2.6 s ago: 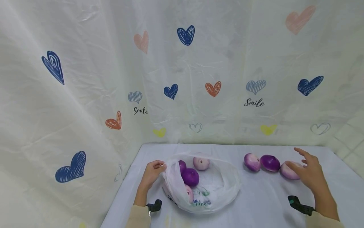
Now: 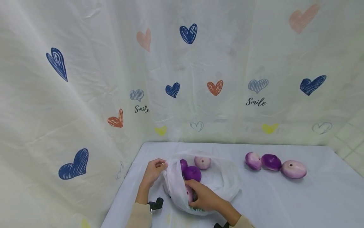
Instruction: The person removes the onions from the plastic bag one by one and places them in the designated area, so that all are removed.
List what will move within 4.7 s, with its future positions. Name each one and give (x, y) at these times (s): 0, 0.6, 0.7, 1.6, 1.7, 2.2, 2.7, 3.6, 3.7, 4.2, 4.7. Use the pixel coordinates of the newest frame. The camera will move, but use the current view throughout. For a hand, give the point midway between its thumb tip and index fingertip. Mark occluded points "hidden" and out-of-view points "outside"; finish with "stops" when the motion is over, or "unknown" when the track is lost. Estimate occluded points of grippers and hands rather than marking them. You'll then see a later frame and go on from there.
pale pink onion: (189, 193) (190, 193) (191, 193) (206, 181) (209, 180) (229, 173) (247, 166) (256, 168) (256, 170) (257, 172) (257, 174)
right hand: (189, 195) (191, 195) (191, 194) (210, 181) (214, 181) (235, 173) (253, 167) (262, 169) (263, 170) (263, 172) (264, 175)

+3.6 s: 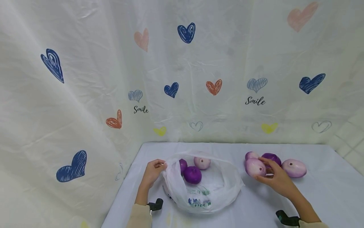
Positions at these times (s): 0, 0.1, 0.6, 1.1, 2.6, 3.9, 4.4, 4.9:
pale pink onion: (255, 168) (255, 169) (256, 172) (257, 174) (254, 177) stops
right hand: (262, 169) (263, 169) (263, 172) (264, 174) (264, 169) (203, 177) (197, 173) (195, 174)

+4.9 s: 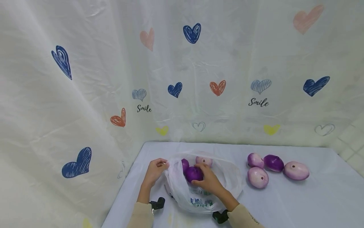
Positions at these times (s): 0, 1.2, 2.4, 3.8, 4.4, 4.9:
dark purple onion: (195, 175) (198, 177) (223, 181) (258, 167) (271, 166) (277, 169)
right hand: (198, 174) (202, 176) (228, 182) (264, 167) (276, 166) (282, 168)

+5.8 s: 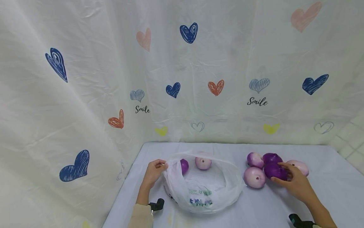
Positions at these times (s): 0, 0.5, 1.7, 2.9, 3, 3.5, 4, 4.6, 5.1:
right hand: (281, 171) (279, 174) (281, 172) (261, 165) (254, 167) (216, 180) (205, 172) (205, 165) (206, 163)

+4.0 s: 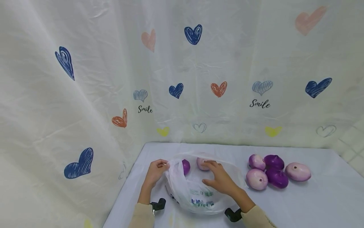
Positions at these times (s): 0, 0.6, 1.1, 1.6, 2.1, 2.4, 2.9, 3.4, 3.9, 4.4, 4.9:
pale pink onion: (204, 163) (204, 163) (204, 162) (204, 164) (204, 169) (207, 171) (214, 172) (223, 171) (233, 169) (241, 168) (251, 167)
right hand: (207, 173) (207, 166) (208, 164) (209, 165) (208, 170) (211, 172) (217, 173) (228, 172) (237, 170) (246, 169) (256, 168)

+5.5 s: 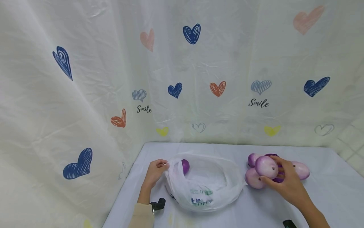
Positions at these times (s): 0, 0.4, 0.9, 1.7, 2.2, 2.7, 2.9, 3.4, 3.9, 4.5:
pale pink onion: (267, 168) (278, 171) (292, 177) (301, 183) (301, 184) (300, 183) stops
right hand: (272, 168) (284, 170) (298, 175) (308, 181) (308, 182) (306, 181) (305, 181) (306, 181) (306, 180) (304, 171)

